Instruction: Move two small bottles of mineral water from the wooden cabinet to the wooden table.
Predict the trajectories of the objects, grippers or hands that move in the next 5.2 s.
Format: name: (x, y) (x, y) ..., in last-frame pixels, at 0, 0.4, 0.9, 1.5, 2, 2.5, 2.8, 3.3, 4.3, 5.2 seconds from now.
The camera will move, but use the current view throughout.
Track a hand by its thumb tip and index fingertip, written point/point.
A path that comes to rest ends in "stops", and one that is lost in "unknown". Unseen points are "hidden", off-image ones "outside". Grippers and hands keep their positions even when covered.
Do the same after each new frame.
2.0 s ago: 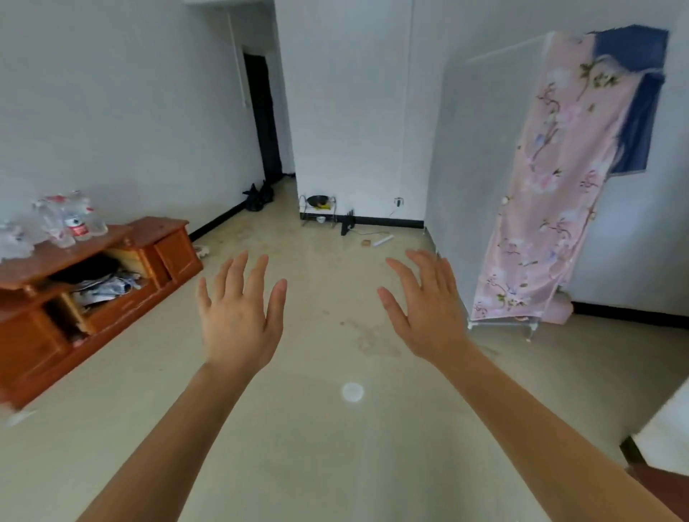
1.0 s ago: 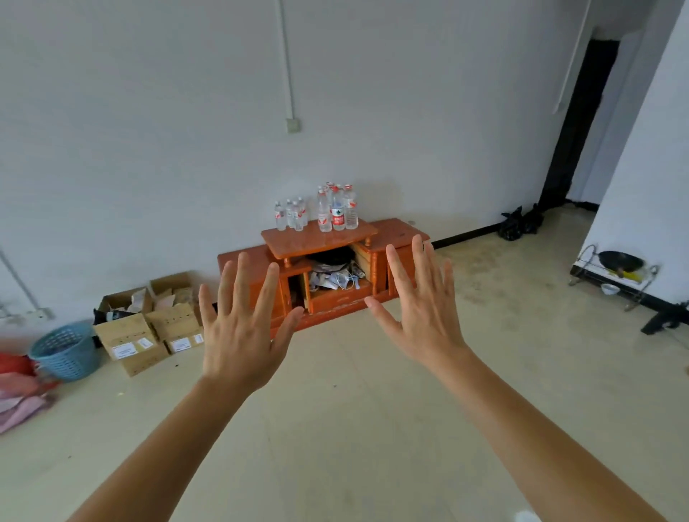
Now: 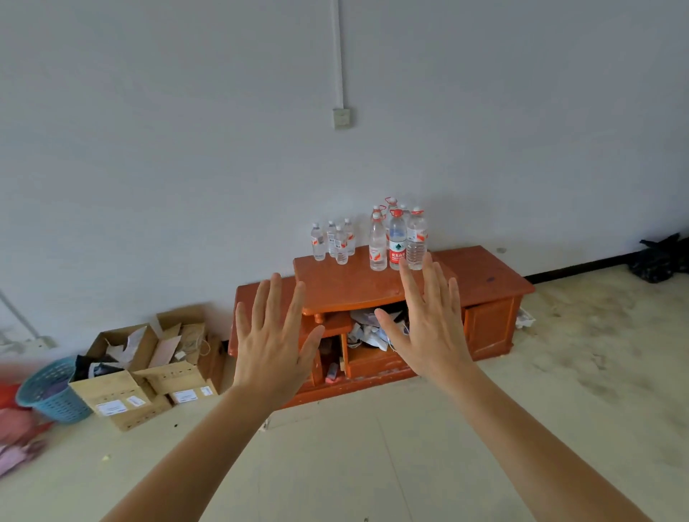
small white-capped water bottle: (319, 243) (319, 243) (319, 243) (319, 243) (317, 239) (317, 252) (303, 208) (279, 186) outside hidden
small white-capped water bottle: (341, 246) (341, 246) (341, 246) (341, 246) (340, 245) (338, 250) (332, 207) (302, 170) (30, 372) hidden
left hand: (318, 324)/(297, 283) (311, 248)/(296, 227) (330, 215)/(319, 205) (326, 221)/(315, 216) (323, 242)/(312, 239) (320, 252)/(312, 251) (308, 211)/(296, 204) (284, 195)/(270, 175) outside unknown
right hand: (379, 309)/(407, 258) (351, 244)/(366, 214) (354, 213)/(364, 192) (341, 217)/(347, 203) (333, 241)/(344, 231) (332, 243)/(338, 236) (328, 206)/(336, 191) (301, 175)/(303, 154) (48, 386)/outside unknown

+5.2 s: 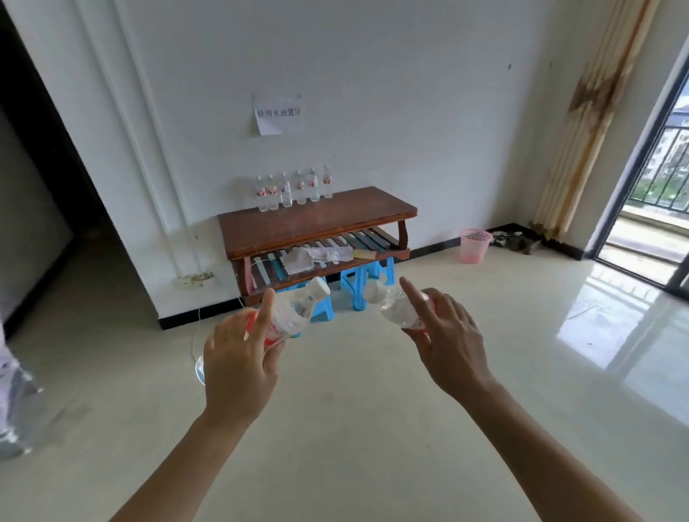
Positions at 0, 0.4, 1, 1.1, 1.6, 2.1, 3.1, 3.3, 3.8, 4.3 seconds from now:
small white-capped water bottle: (271, 322) (264, 238) (292, 190) (288, 187) (263, 176) (264, 185) (245, 196) stops
small white-capped water bottle: (409, 308) (358, 232) (352, 188) (345, 181) (301, 178) (296, 180) (262, 194) stops
left hand: (282, 338)/(265, 292) (274, 255)/(270, 219) (295, 204)/(292, 180) (291, 199)/(285, 178) (270, 181)/(255, 175) (270, 186)/(255, 183) (248, 201)/(240, 194) (248, 201)/(238, 194) (241, 195)/(236, 197) (234, 211)/(222, 218)
right hand: (405, 331)/(408, 278) (351, 248)/(344, 212) (349, 201)/(344, 175) (343, 192)/(338, 168) (302, 185)/(297, 167) (292, 180)/(295, 171) (260, 196)/(264, 187) (260, 195)/(267, 187) (264, 190)/(268, 182) (245, 204)/(238, 206)

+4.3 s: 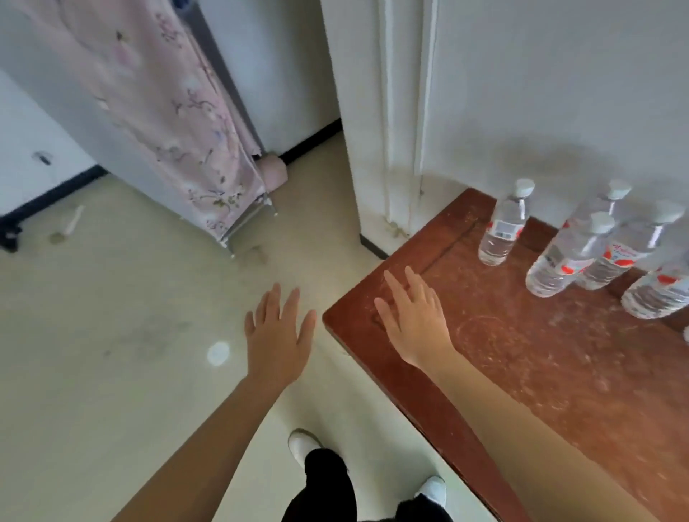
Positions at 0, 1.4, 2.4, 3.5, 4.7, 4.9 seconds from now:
right hand: (383, 298)/(389, 273) outside unknown

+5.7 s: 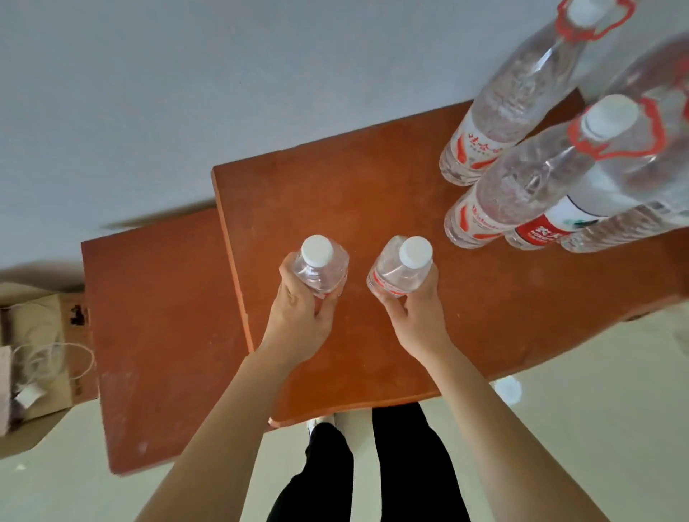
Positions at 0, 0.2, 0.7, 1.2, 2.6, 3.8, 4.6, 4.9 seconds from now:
small white-capped water bottle: (320, 268) (315, 308) (313, 293) outside hidden hidden hidden hidden
small white-capped water bottle: (399, 268) (401, 304) (403, 299) (303, 195) hidden hidden hidden hidden
left hand: (334, 292)/(301, 257) (334, 331)/(305, 288) (341, 305)/(297, 283) (78, 408)/outside unknown
right hand: (375, 285)/(409, 250) (379, 320)/(413, 286) (381, 317)/(412, 278) (282, 250)/(307, 165) unknown

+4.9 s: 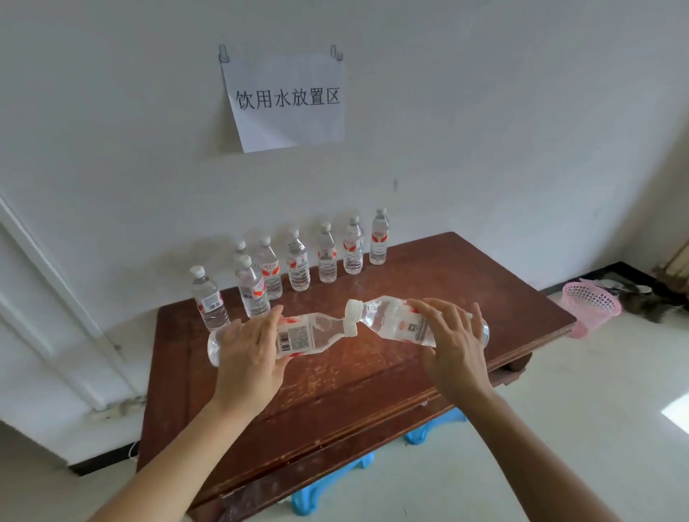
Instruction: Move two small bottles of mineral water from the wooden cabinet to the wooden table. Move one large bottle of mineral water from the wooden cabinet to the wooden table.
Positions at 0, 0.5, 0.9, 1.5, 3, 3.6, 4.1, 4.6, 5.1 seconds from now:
small white-capped water bottle: (282, 338) (328, 283) (305, 268) (286, 281) hidden hidden hidden hidden hidden
small white-capped water bottle: (415, 322) (409, 269) (362, 253) (319, 271) hidden hidden hidden hidden hidden
left hand: (289, 361)/(277, 312) (335, 300)/(324, 268) (318, 279)/(295, 268) (298, 287)/(277, 276) outside unknown
right hand: (420, 346)/(413, 303) (411, 286)/(411, 255) (367, 266)/(369, 245) (315, 284)/(328, 265) outside unknown

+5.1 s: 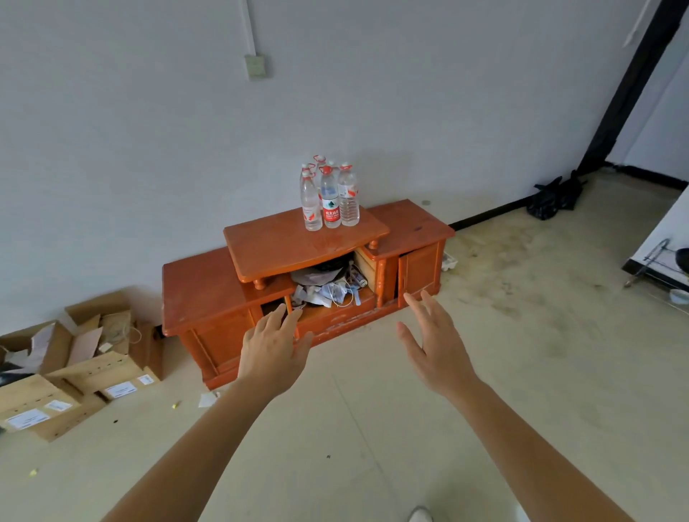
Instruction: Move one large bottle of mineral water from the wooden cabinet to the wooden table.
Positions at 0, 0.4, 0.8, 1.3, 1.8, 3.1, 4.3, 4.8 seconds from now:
large ribbed water bottle with white cap and red handle: (349, 197) (349, 197) (349, 197) (349, 197) (345, 196) (378, 207) (359, 244) (303, 239)
left hand: (310, 330)/(298, 306) (337, 222)/(325, 207) (323, 200)/(311, 189) (324, 171)/(316, 158) (331, 181)/(321, 170) (371, 198)/(360, 192) (355, 226)/(346, 215) (317, 222)/(295, 209)
right hand: (402, 321)/(407, 292) (382, 227)/(392, 204) (359, 200)/(366, 182) (349, 166)/(359, 157) (339, 170)/(340, 165) (380, 169)/(382, 169) (370, 223)/(354, 214) (322, 213)/(301, 203)

